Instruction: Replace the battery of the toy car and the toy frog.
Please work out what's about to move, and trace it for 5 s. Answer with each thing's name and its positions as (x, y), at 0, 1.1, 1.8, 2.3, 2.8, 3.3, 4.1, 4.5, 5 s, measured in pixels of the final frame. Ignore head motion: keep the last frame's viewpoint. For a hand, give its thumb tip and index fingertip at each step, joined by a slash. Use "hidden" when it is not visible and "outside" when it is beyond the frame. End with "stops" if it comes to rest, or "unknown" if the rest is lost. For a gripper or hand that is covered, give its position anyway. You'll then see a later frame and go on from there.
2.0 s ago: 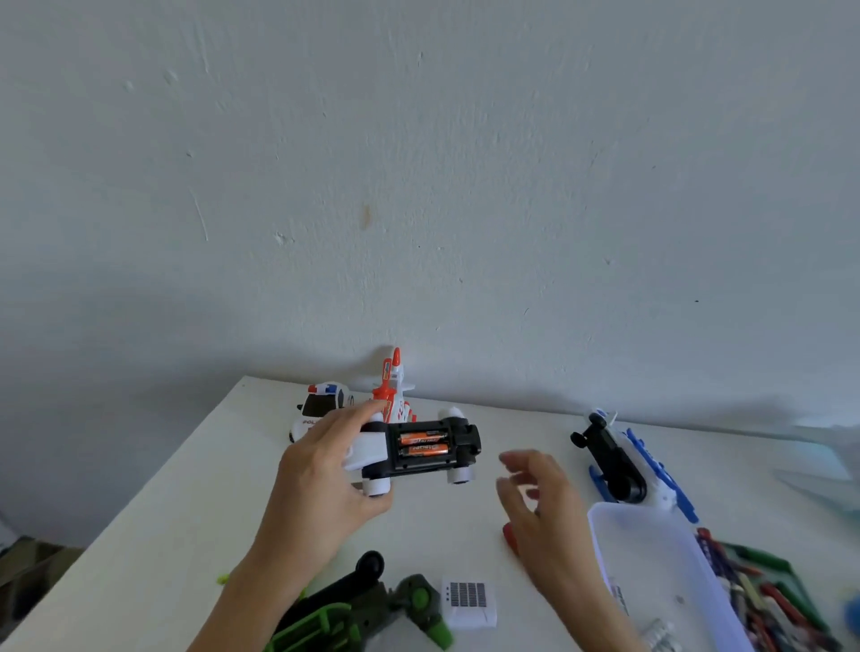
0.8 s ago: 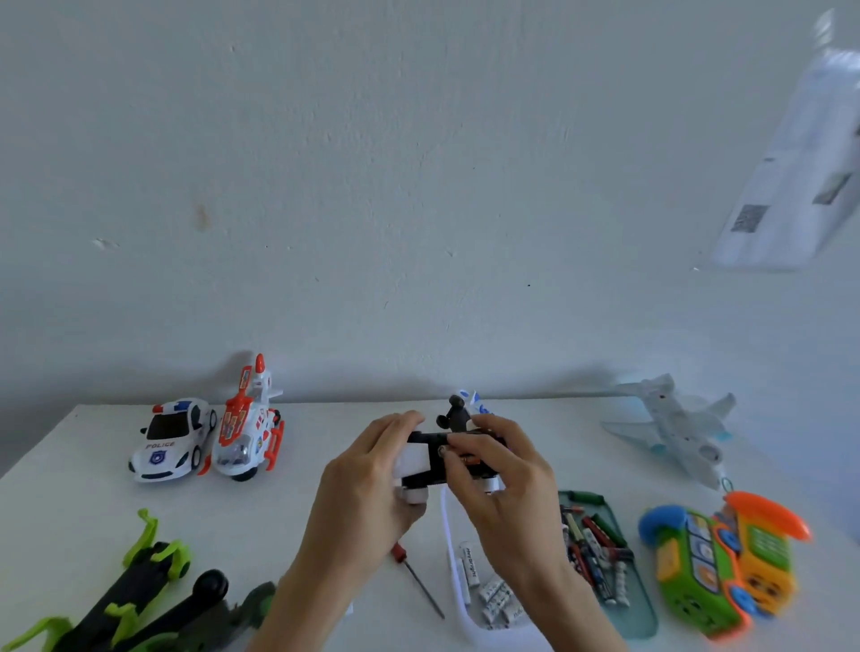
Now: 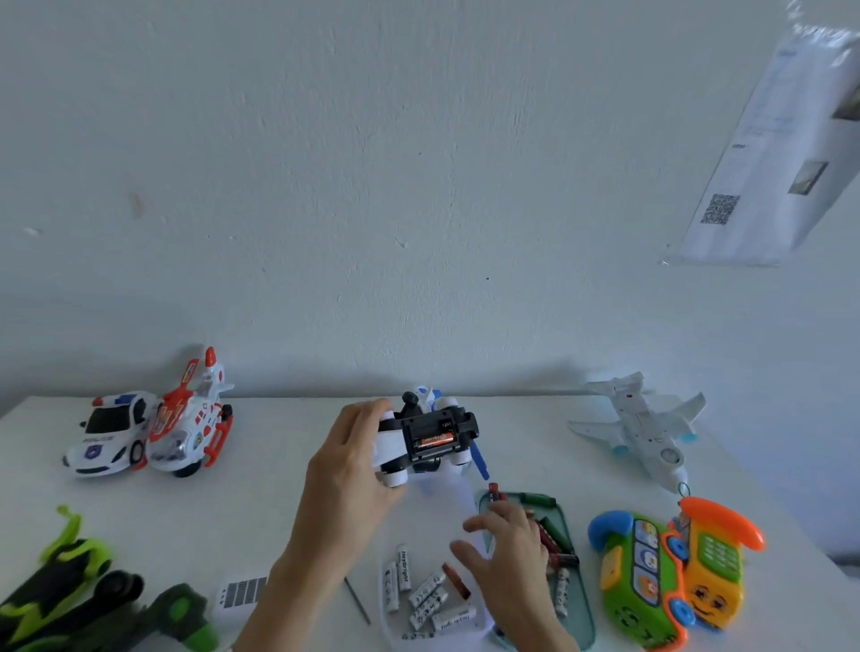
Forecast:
white and black robot dog toy: (423, 438) (439, 435) (444, 450) (485, 448) (439, 462) (420, 491) (437, 521) (470, 536) (517, 536)
orange and black battery: (434, 441) (456, 439) (458, 452) (493, 451) (455, 460) (444, 482) (460, 580) stops
red and silver battery: hidden hidden hidden hidden hidden hidden hidden (519, 491) (589, 468)
left hand: (394, 484)/(396, 414) (396, 486)/(417, 411) (414, 499)/(420, 428) (452, 482)/(464, 425) (401, 521)/(419, 444) (397, 557)/(403, 473) (443, 575)/(412, 503) (470, 592)/(454, 514) (510, 580)/(493, 510)
right hand: (446, 538)/(455, 530) (469, 423)/(459, 433) (480, 454)/(469, 449) (520, 446)/(505, 448) (469, 466)/(480, 483) (456, 482)/(453, 467) (521, 502)/(511, 504) (524, 494)/(510, 486) (588, 480)/(582, 465)

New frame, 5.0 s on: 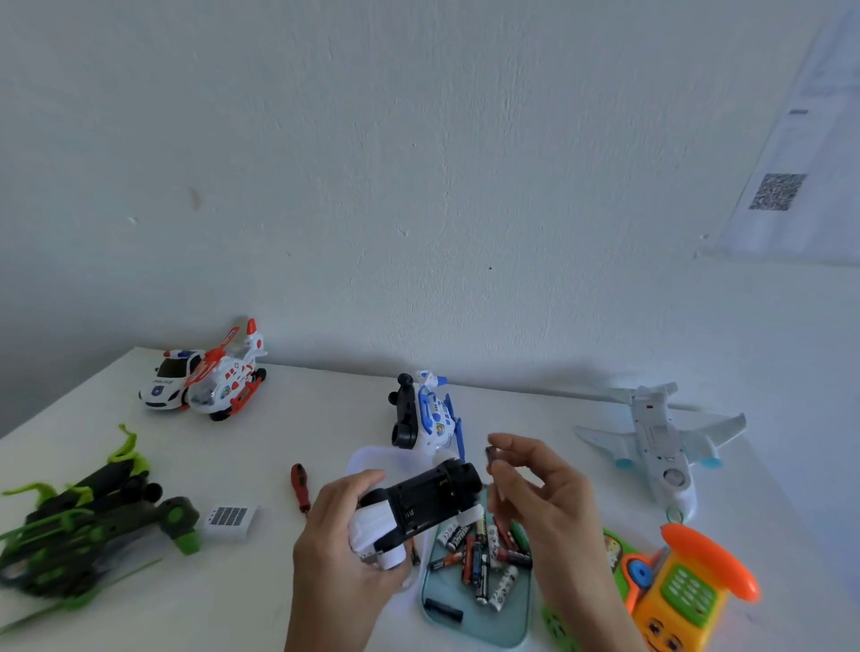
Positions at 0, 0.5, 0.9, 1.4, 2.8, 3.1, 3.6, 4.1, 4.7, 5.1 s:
white and black robot dog toy: (414, 508) (434, 500) (448, 507) (463, 516) (400, 496) (421, 490) (440, 492) (411, 493) (176, 468) (115, 441)
red and silver battery: (493, 456) hidden hidden hidden (401, 480) (426, 473) (444, 478) (412, 480) (175, 449) (116, 422)
black and copper battery: hidden hidden hidden hidden hidden (503, 442) (475, 470) (420, 489) (184, 453) (123, 428)
left hand: (402, 547)/(389, 478) (427, 538)/(424, 461) (448, 548)/(435, 472) (462, 558)/(445, 483) (425, 551)/(373, 479) (439, 539)/(392, 472) (444, 550)/(418, 475) (419, 543)/(387, 475) (185, 511)/(136, 460) (118, 483)/(77, 428)
right hand: (491, 468)/(484, 451) (448, 487)/(440, 481) (433, 497)/(444, 496) (440, 504)/(476, 473) (455, 521)/(453, 516) (507, 441)/(507, 433) (472, 465)/(486, 470) (430, 464)/(436, 481) (267, 491)/(268, 516) (214, 524)/(215, 506)

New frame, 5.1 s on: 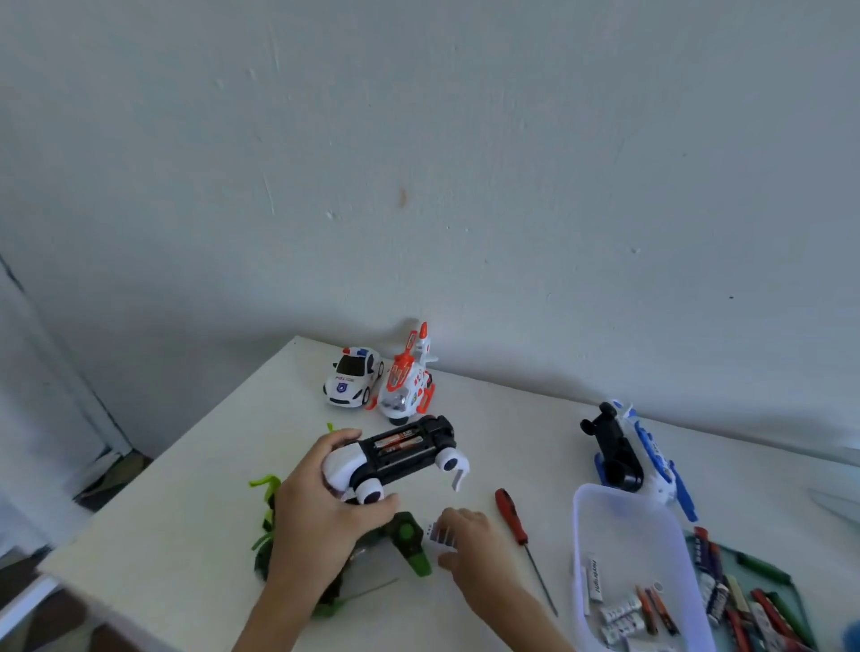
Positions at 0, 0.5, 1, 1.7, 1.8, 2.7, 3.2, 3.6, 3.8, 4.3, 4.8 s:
white and black robot dog toy: (392, 457) (395, 448) (397, 426) (422, 383) (420, 376) (456, 399) stops
green and black robot frog toy: (269, 504) (269, 504) (269, 504) (269, 504) (269, 504) (269, 504) (269, 504) (269, 504) (314, 482) (326, 408) (490, 445)
white battery cover with dark grid: (441, 535) (428, 393) (411, 421) (433, 378) (431, 368) (459, 390) stops
green battery cover with dark grid: hidden hidden hidden hidden hidden hidden hidden hidden hidden (342, 406) (505, 436)
left hand: (399, 503)/(369, 442) (385, 489)/(380, 444) (389, 463)/(389, 432) (425, 424)/(414, 381) (425, 417)/(409, 370) (294, 424)/(297, 403) (297, 426)/(297, 407) (319, 443)/(316, 433) (339, 482)/(318, 464) (348, 404)/(334, 362) (504, 435)/(480, 392)
right hand: (438, 545)/(434, 525) (438, 399)/(427, 383) (410, 427)/(401, 407) (435, 419)/(433, 378) (467, 410)/(465, 400) (470, 395)/(472, 391) (438, 432)/(455, 429) (447, 509)/(446, 500) (448, 515)/(446, 507) (442, 509)/(438, 505) (483, 448)/(486, 444)

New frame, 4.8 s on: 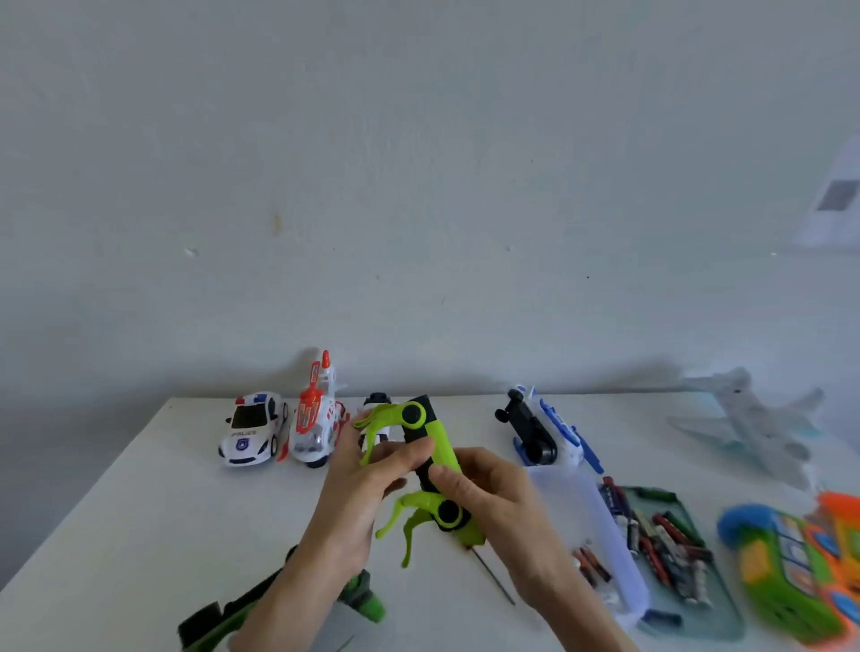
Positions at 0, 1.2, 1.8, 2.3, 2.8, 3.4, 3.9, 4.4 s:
green and black robot frog toy: (430, 464) (395, 500) (532, 479) (606, 468) (551, 477) (474, 452) (397, 455) (406, 436)
green battery cover with dark grid: (443, 450) (443, 564) (462, 593) stops
orange and black battery: hidden (380, 457) (461, 448) (506, 450) (465, 459) (446, 429) (416, 446) hidden
orange and black battery: hidden hidden hidden (508, 464) (473, 471) (453, 438) (431, 454) (434, 463)
left hand: (442, 449)/(407, 411) (352, 470)/(308, 417) (450, 480)/(384, 407) (471, 540)/(410, 415) (460, 488)/(437, 435) (425, 455)/(403, 417) (406, 472)/(390, 439) (429, 489)/(411, 444)
right hand: (426, 469)/(425, 462) (440, 594)/(452, 543) (476, 488)/(474, 435) (500, 492)/(495, 439) (475, 488)/(466, 425) (429, 437)/(428, 400) (402, 458)/(395, 446) (462, 408)/(458, 417)

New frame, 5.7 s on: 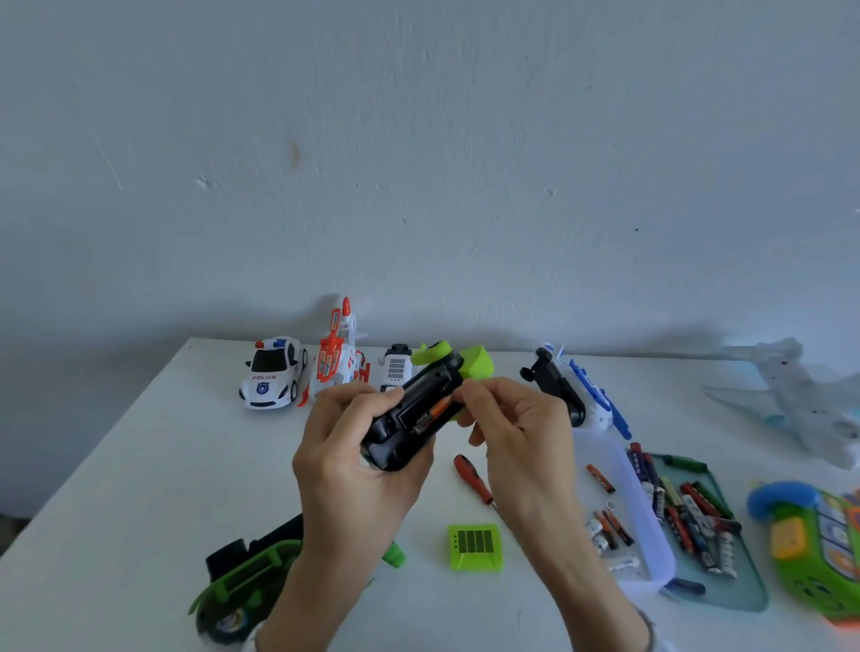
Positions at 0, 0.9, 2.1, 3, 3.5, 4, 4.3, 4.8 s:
green and black robot frog toy: (419, 407) (540, 418) (637, 464) (676, 474) (709, 466) (701, 481) (714, 496) (706, 494)
orange and black battery: (433, 413) (597, 410) hidden hidden hidden hidden hidden hidden
black and blue battery: hidden hidden hidden hidden (742, 426) (792, 428) (773, 464) hidden
left hand: (426, 432)/(397, 399) (546, 441)/(525, 410) (643, 508)/(632, 455) (687, 512)/(665, 457) (722, 508)/(704, 451) (705, 522)/(724, 472) (742, 536)/(727, 480) (727, 524)/(714, 474)
right hand: (467, 380)/(447, 406) (601, 379)/(591, 409) (708, 540)/(682, 495) (693, 548)/(684, 518) (751, 456)/(734, 421) (769, 436)/(787, 420) (735, 470)/(788, 468) (705, 485)/(679, 471)

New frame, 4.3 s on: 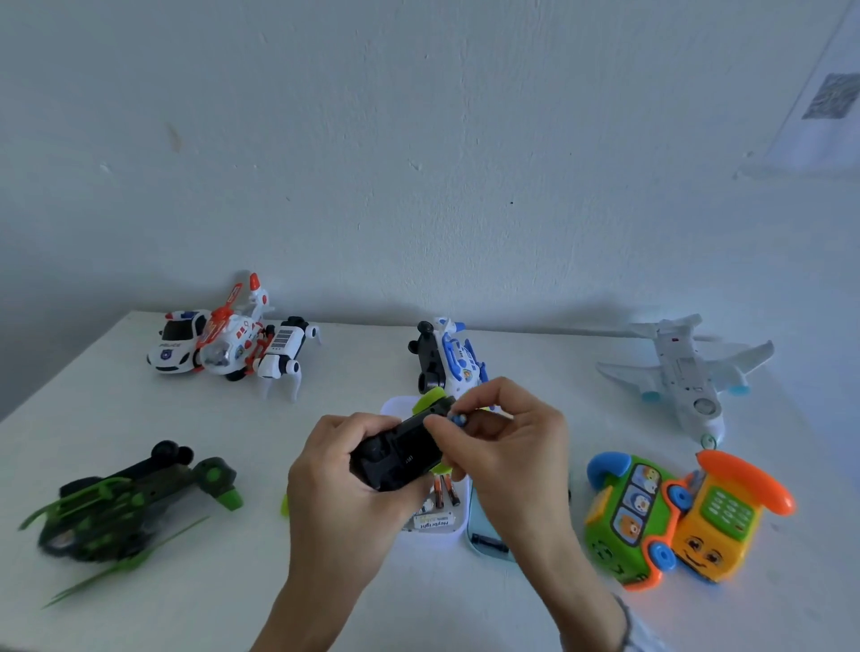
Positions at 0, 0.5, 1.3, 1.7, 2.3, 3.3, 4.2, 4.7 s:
green and black robot frog toy: (406, 448) (412, 447) (442, 454) (438, 450) (421, 448) (333, 388) (102, 392) (138, 398)
green battery cover with dark grid: (285, 505) (285, 505) (285, 505) (285, 505) (285, 505) hidden (286, 497) (241, 396)
black and blue battery: (456, 419) hidden hidden (446, 438) (423, 437) (328, 386) (204, 383) (143, 382)
black battery: (489, 543) (489, 543) (489, 543) (489, 543) (483, 522) (333, 377) hidden hidden
left hand: (433, 485)/(413, 432) (433, 475)/(422, 429) (452, 486)/(446, 433) (451, 486)/(435, 433) (438, 490)/(410, 432) (356, 416)/(328, 375) (74, 390)/(101, 406) (103, 432)/(151, 395)
right hand: (431, 424)/(454, 421) (410, 438)/(393, 425) (427, 464)/(448, 434) (484, 417)/(494, 402) (496, 515)/(473, 493) (344, 370)/(357, 387) (287, 527)/(289, 472) (265, 387)/(269, 385)

